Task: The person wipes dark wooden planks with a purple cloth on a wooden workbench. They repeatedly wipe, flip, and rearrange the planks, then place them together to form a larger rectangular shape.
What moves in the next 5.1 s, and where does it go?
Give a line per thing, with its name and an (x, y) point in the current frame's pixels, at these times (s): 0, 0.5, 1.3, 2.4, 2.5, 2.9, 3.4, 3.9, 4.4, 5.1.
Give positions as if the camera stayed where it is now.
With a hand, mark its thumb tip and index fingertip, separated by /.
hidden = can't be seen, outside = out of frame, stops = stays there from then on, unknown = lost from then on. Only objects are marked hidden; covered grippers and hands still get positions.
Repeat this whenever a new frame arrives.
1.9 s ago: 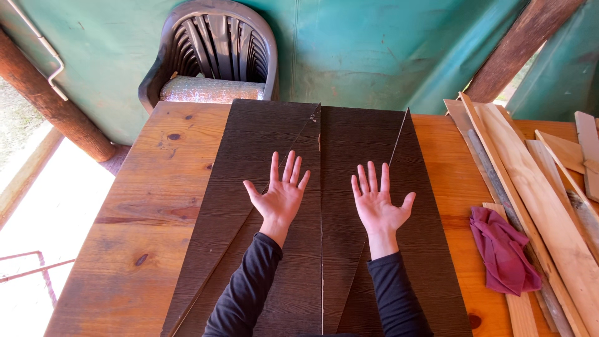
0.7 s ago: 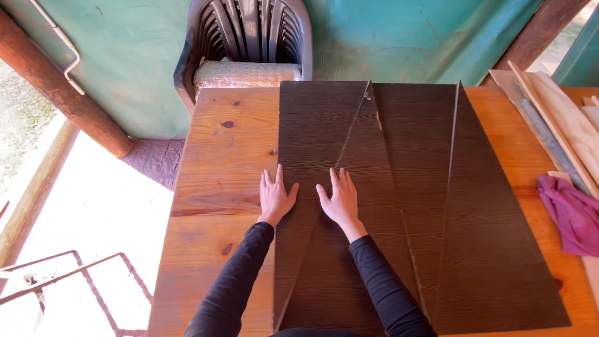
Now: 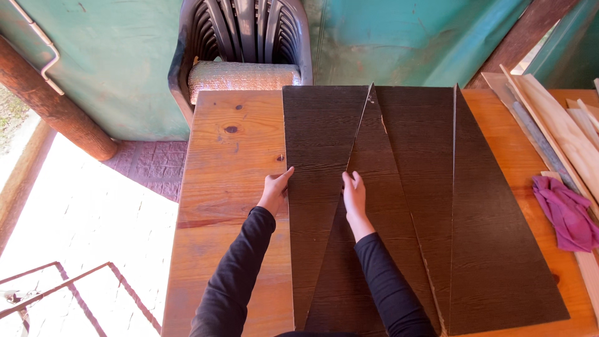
dark triangular wooden plank: (318, 157) (317, 151) (230, 173) (236, 161) (235, 157) (242, 166) stops
dark triangular wooden plank with chipped edge: (370, 234) (370, 234) (370, 234) (370, 234) (370, 234) (370, 234) (370, 234) (370, 234) (390, 230) (384, 255)
left hand: (295, 168)/(292, 175) (295, 158)/(292, 161) (203, 182)/(201, 184) (205, 187)/(202, 186) (203, 185)/(189, 177) (305, 205)/(290, 189) (374, 204)/(344, 190) (384, 189)/(356, 172) (389, 161)/(359, 155) (359, 208)/(350, 215)
right hand: (344, 170)/(355, 171) (339, 150)/(353, 158) (251, 170)/(271, 169) (252, 166)/(269, 168) (259, 166)/(280, 164) (351, 188)/(368, 180) (407, 213)/(420, 201) (410, 169)/(422, 163) (408, 153)/(412, 152) (407, 181)/(410, 168)

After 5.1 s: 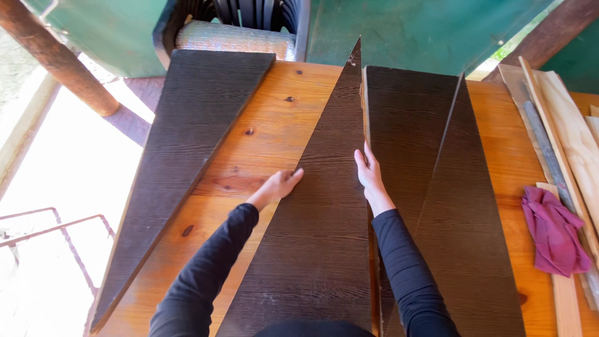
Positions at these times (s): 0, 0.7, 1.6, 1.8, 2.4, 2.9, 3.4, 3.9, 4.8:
dark triangular wooden plank with chipped edge: (318, 220) (243, 218) (243, 220) (242, 221) (239, 220) stops
left hand: (303, 172)/(299, 179) (231, 163)/(227, 167) (198, 153)/(185, 135) (220, 179)/(218, 153) (226, 178)/(226, 152) (277, 168)/(264, 142) (400, 181)/(379, 163) (401, 166)/(378, 165) (395, 158)/(379, 164)
right hand: (356, 150)/(364, 139) (283, 142)/(297, 133) (274, 143)/(292, 140) (272, 149)/(295, 143) (277, 149)/(292, 142) (339, 160)/(355, 153) (413, 188)/(440, 166) (422, 179)/(442, 167) (446, 309)/(398, 255)

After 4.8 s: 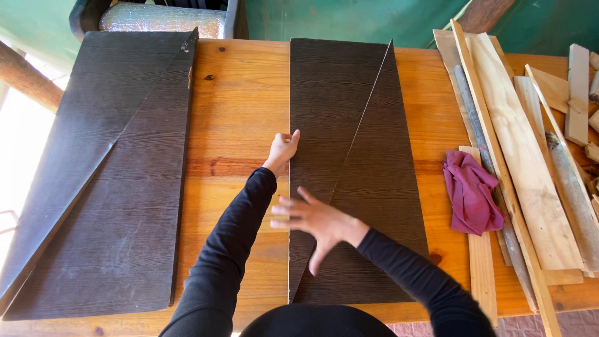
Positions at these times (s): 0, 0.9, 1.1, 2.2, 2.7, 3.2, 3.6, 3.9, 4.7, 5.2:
dark triangular wooden plank: (326, 112) (326, 116) (323, 115) (137, 133) (101, 129) (93, 112) (103, 116) (108, 110) stops
dark triangular wooden plank: (376, 198) (376, 198) (376, 198) (376, 198) (376, 198) (376, 198) (376, 198) (376, 198) (376, 198) (385, 218)
left hand: (300, 130)/(291, 138) (304, 130)/(292, 143) (306, 130)/(292, 142) (72, 159)/(74, 166) (42, 158)/(46, 172) (45, 147)/(37, 160) (53, 143)/(38, 153) (63, 128)/(45, 119) (378, 211)/(349, 184) (374, 186)/(343, 178)
right hand: (311, 277)/(270, 226) (369, 105)/(371, 116) (370, 94)/(365, 112) (180, 116)/(193, 118) (140, 117)/(154, 119) (83, 121)/(122, 126) (102, 129)/(123, 132) (171, 126)/(189, 133) (410, 187)/(431, 187) (428, 187)/(427, 192)

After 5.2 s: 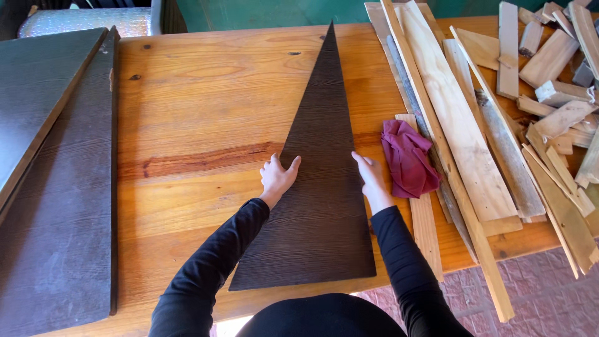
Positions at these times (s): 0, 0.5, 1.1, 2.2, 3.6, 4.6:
dark triangular wooden plank: (26, 103) (26, 103) (26, 103) (26, 103) outside outside
dark triangular wooden plank: (318, 187) (317, 189) (284, 186) (96, 231) (74, 229) (62, 233)
left hand: (301, 157)/(276, 155) (291, 156)/(276, 159) (243, 146)/(241, 142) (47, 198)/(47, 188) outside outside
right hand: (350, 150)/(355, 157) (343, 153)/(355, 143) (312, 143)/(325, 131) (99, 190)/(118, 170) (100, 186)/(111, 160) (77, 181)/(97, 152)

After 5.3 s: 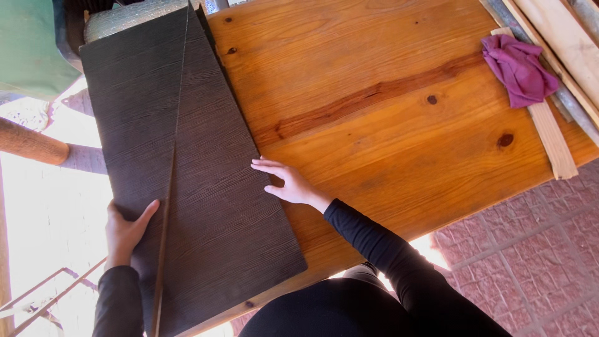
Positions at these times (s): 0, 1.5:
dark triangular wooden plank: (139, 126) (206, 99)
left hand: (156, 203)/(120, 200) (356, 77)/(380, 40)
right hand: (266, 188)/(252, 165) (486, 29)/(441, 25)

